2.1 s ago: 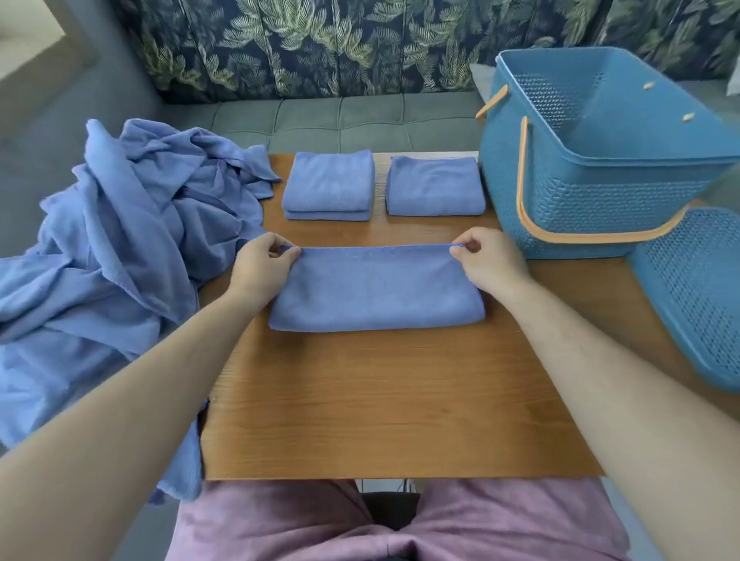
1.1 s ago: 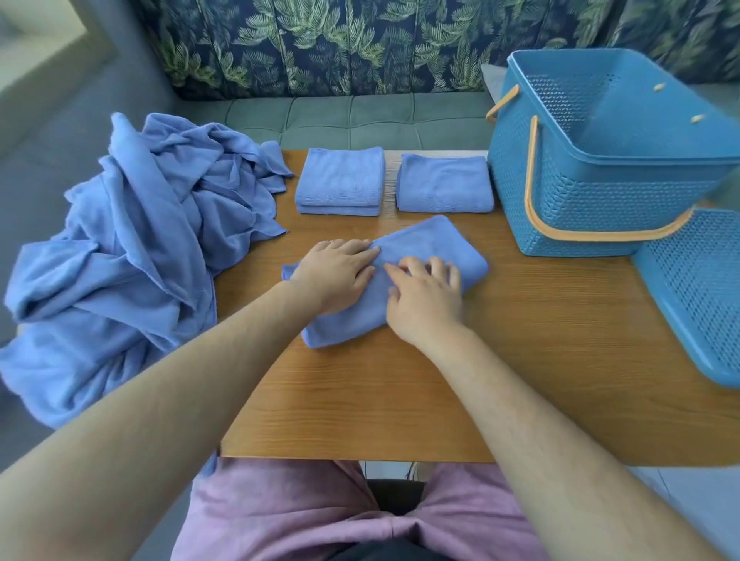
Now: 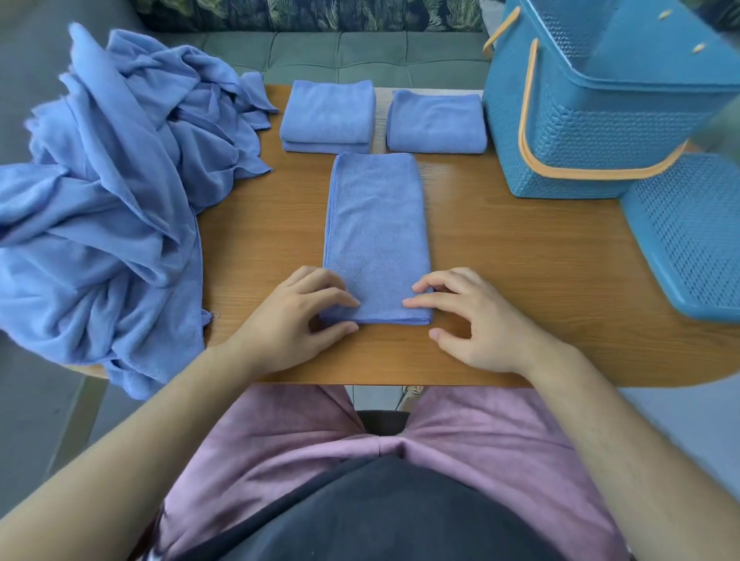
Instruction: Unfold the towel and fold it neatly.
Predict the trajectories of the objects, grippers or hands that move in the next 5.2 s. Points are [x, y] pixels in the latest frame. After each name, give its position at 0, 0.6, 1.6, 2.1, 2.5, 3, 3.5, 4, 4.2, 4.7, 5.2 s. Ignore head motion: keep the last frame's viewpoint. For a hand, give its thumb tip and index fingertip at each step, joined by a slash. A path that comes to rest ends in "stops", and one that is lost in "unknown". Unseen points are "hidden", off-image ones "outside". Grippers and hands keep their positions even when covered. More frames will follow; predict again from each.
blue towel: [376, 237] [377, 227] [374, 219] [373, 217] [389, 201] [438, 97] [439, 99] [437, 107] stops
blue towel: [129, 145] [129, 145] [129, 145] [129, 145] [129, 145] [129, 145] [129, 145] [129, 145] [129, 145] [125, 111] [215, 190]
left hand: [356, 321]/[357, 303] [344, 301]/[347, 286] [357, 204]/[354, 187] [367, 222]/[346, 193] [371, 222]/[363, 186] [423, 111]/[415, 101] [427, 131]/[418, 121] [275, 139]/[268, 107] [160, 148]/[150, 118] [110, 162]/[155, 175] [184, 148]/[175, 148]
right hand: [430, 331]/[406, 303] [422, 284]/[414, 271] [406, 200]/[400, 179] [394, 230]/[405, 197] [403, 232]/[411, 194] [455, 124]/[463, 104] [442, 138]/[448, 121] [311, 130]/[303, 106] [203, 134]/[193, 108] [145, 113]/[160, 97] [211, 161]/[213, 163]

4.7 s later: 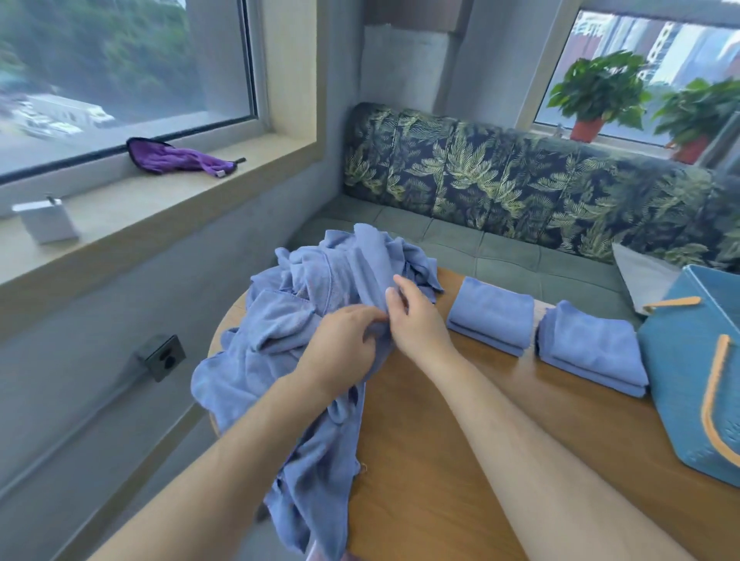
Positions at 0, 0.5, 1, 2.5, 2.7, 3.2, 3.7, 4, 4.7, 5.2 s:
blue towel: [372, 283] [400, 352] [426, 398] [469, 490] [486, 493] [488, 492] [554, 419] [660, 393] [631, 444] [698, 397]
left hand: [372, 330]/[384, 340] [400, 320]/[386, 312] [426, 417]/[423, 426] [505, 414]/[498, 429] [507, 411]/[527, 419] [475, 356]/[470, 355] [489, 256]/[492, 231] [536, 241]/[550, 195] [560, 260]/[572, 226] [547, 200]/[529, 223]
right hand: [388, 291]/[394, 278] [421, 339]/[419, 340] [444, 367]/[456, 358] [514, 395]/[508, 409] [534, 405]/[533, 410] [637, 380]/[662, 416] outside outside outside outside

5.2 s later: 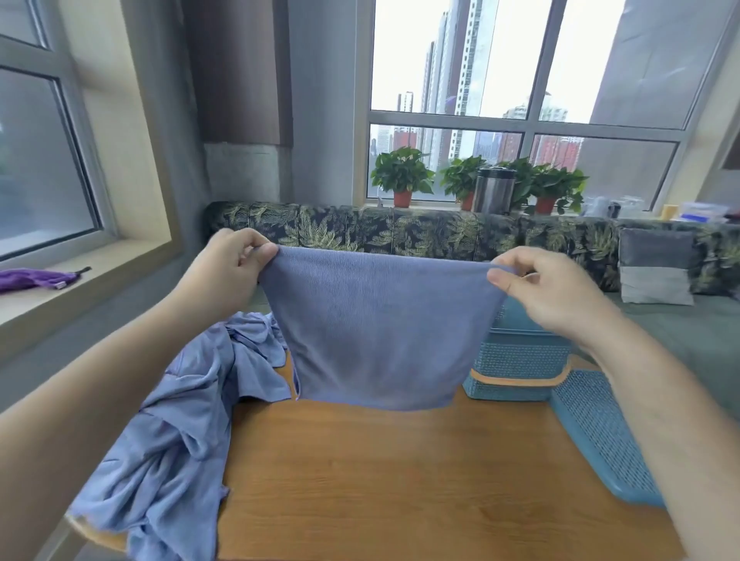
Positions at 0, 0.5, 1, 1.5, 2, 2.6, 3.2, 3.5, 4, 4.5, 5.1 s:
blue towel: [379, 327] [370, 399] [375, 348] [371, 410] [370, 415] [369, 475] [372, 489] [372, 485] [372, 488] [369, 487] [374, 416]
left hand: [270, 244]/[269, 259] [292, 280]/[294, 289] [297, 344]/[298, 346] [296, 471]/[304, 466] [364, 449]/[354, 420] [368, 461]/[361, 432] [325, 395]/[327, 392] [324, 390]/[323, 387] [319, 385]/[322, 383] [311, 389]/[313, 386] [305, 356]/[308, 353]
right hand: [490, 270]/[489, 279] [464, 301]/[465, 305] [458, 349]/[457, 354] [451, 476]/[440, 465] [377, 448]/[387, 419] [377, 456]/[382, 426] [420, 397]/[419, 397] [426, 396]/[424, 391] [433, 397]/[428, 381] [431, 397]/[426, 393] [443, 366]/[435, 360]

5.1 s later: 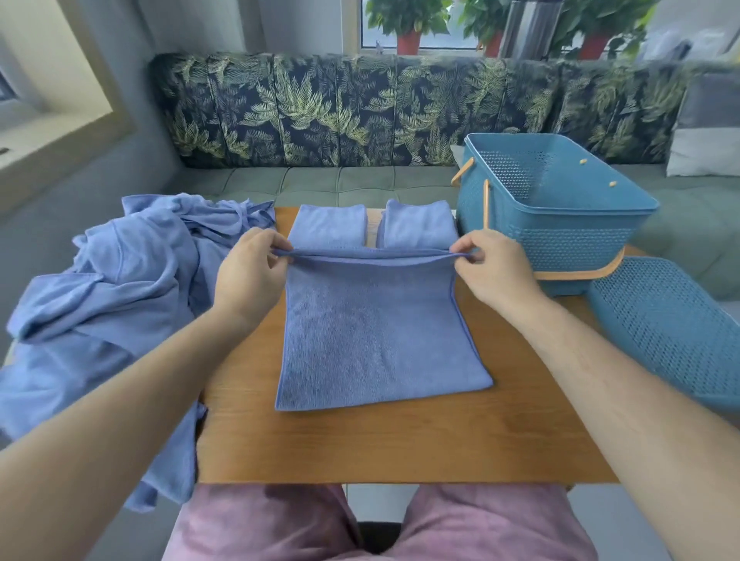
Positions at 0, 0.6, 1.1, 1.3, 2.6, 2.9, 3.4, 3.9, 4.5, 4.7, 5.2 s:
blue towel: [376, 324] [381, 355] [379, 358] [385, 354] [374, 351] [375, 356] [373, 345] [370, 353] [369, 322] [366, 322] [361, 294]
left hand: [284, 255]/[287, 250] [283, 403]/[294, 397] [323, 379]/[330, 369] [394, 326]/[412, 310] [350, 404]/[361, 366] [334, 442]/[334, 416] [325, 418]/[322, 407] [315, 347]/[320, 349] [343, 300]/[343, 290] [337, 301]/[329, 281] [335, 299]/[337, 268]
right hand: [464, 261]/[453, 254] [488, 385]/[473, 379] [452, 374]/[448, 354] [382, 357]/[408, 326] [407, 404]/[397, 387] [424, 443]/[411, 414] [420, 404]/[415, 395] [434, 361]/[419, 375] [403, 314]/[399, 297] [403, 322]/[408, 297] [393, 307]/[390, 280]

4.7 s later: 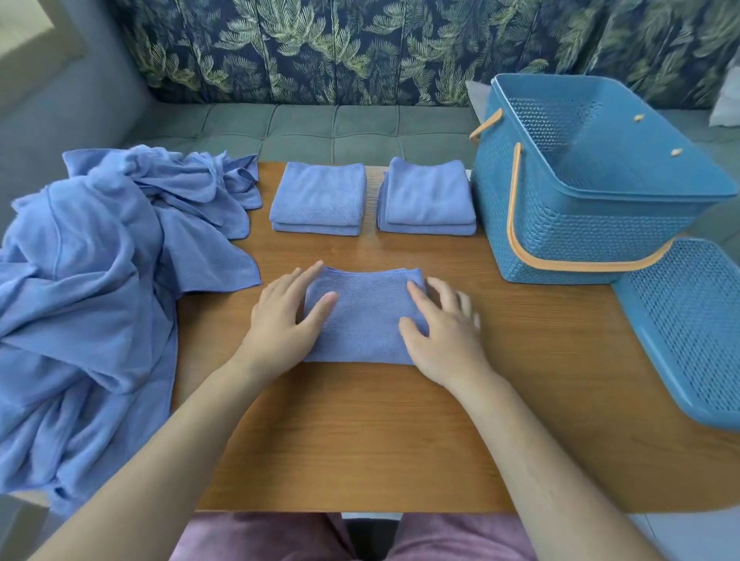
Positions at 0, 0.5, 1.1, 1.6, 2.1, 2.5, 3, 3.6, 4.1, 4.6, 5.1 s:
blue towel: [363, 317] [357, 288] [321, 182] [326, 186] [317, 187] stops
blue towel with Yoga Fitness print: [87, 231] [87, 231] [87, 231] [87, 231] [87, 231] [111, 252] [148, 258] [298, 312] [392, 340] [395, 367] [374, 354]
left hand: [329, 296]/[320, 266] [326, 293]/[329, 256] [290, 181]/[293, 162] [314, 182]/[311, 167] [171, 185]/[177, 176] [85, 211]/[86, 220] [121, 203]/[127, 203] [306, 247]/[317, 245] [421, 343]/[398, 343] [438, 359]/[421, 348] [414, 308]/[403, 331]
right hand: [405, 317]/[412, 285] [395, 303]/[392, 270] [346, 191]/[351, 182] [327, 188]/[329, 167] [191, 194]/[202, 185] [143, 225]/[144, 220] [157, 206]/[136, 204] [332, 259]/[330, 251] [480, 340]/[507, 336] [438, 357]/[465, 359] [436, 309]/[451, 287]

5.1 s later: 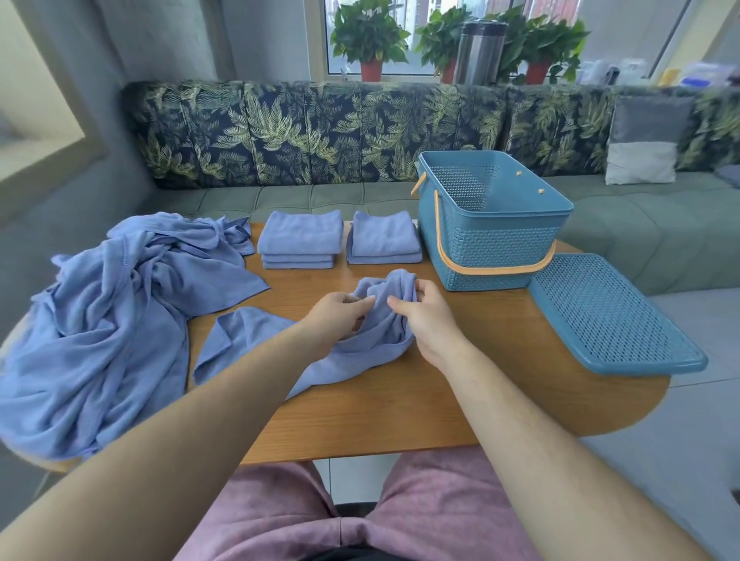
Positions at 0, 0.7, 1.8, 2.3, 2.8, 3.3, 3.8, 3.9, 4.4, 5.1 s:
blue towel with Yoga Fitness print: [347, 347] [343, 321] [324, 225] [338, 233] [336, 250] [335, 241] [339, 238] [335, 229] [333, 225] [324, 214]
left hand: [372, 300]/[366, 319] [352, 232]/[352, 234] [221, 133]/[230, 145] [187, 79]/[186, 87] [224, 105]/[238, 102] [229, 105]/[228, 87] [226, 118]/[227, 117] [223, 104]/[223, 105] [217, 86]/[209, 94] [224, 190]/[219, 197]
right hand: [389, 300]/[399, 287] [360, 254]/[375, 253] [442, 166]/[430, 183] [417, 116]/[421, 98] [444, 108]/[434, 113] [427, 131]/[428, 102] [438, 111]/[444, 126] [435, 118]/[435, 116] [455, 95]/[446, 91] [430, 178]/[423, 173]

